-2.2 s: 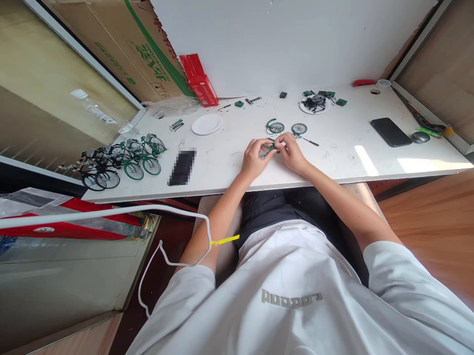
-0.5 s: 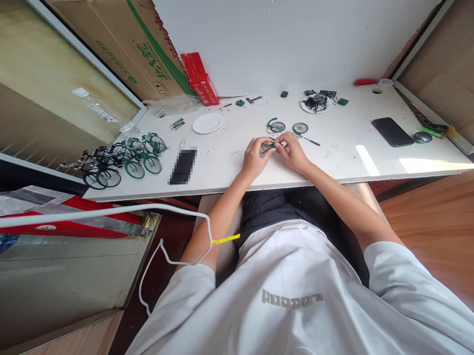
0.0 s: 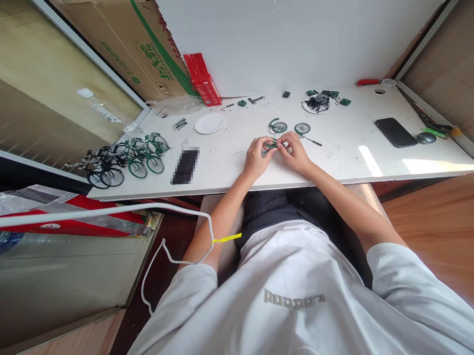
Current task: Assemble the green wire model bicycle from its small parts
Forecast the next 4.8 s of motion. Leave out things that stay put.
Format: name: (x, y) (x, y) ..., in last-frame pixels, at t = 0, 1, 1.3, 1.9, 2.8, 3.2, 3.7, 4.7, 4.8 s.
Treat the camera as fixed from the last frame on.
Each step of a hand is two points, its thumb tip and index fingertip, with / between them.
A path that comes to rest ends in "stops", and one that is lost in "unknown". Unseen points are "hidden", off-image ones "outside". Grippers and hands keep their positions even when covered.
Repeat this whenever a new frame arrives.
small black screwdriver: (313, 141) (313, 141) (313, 141) (313, 141) (310, 139) (312, 140) (295, 133) (287, 139) (287, 139)
right hand: (277, 144)/(277, 147) (275, 146)/(276, 147) (275, 147)/(276, 147) (276, 144)/(277, 147) (306, 134)/(311, 136) (314, 139)/(316, 142) (288, 131)/(286, 129) (283, 142)/(280, 138) (283, 142)/(279, 138)

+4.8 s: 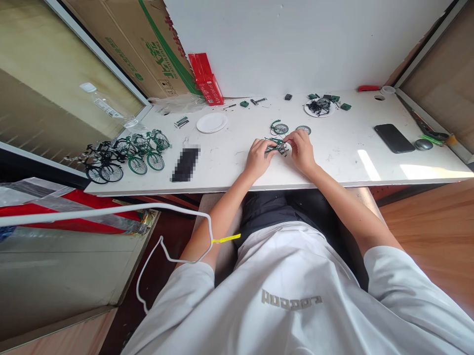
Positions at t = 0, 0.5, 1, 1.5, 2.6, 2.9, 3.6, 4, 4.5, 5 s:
right hand: (284, 144)/(281, 139) (284, 142)/(280, 140) (287, 141)/(282, 143) (284, 142)/(283, 143) (284, 141)/(288, 146) (285, 140)/(290, 147) (287, 139)/(293, 150) (289, 141)/(285, 145) stops

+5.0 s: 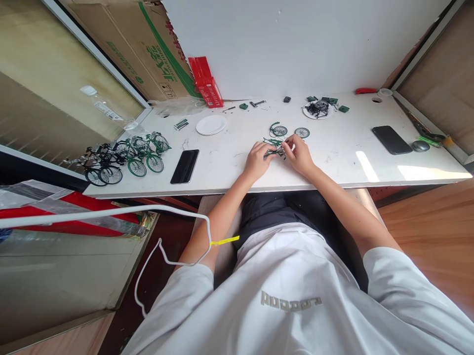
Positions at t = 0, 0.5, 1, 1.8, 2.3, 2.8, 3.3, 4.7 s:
right hand: (282, 144)/(284, 146) (281, 144)/(285, 148) (281, 144)/(287, 148) (282, 144)/(285, 149) (282, 144)/(285, 148) (285, 143)/(279, 143) (282, 145)/(277, 138) (283, 144)/(278, 136)

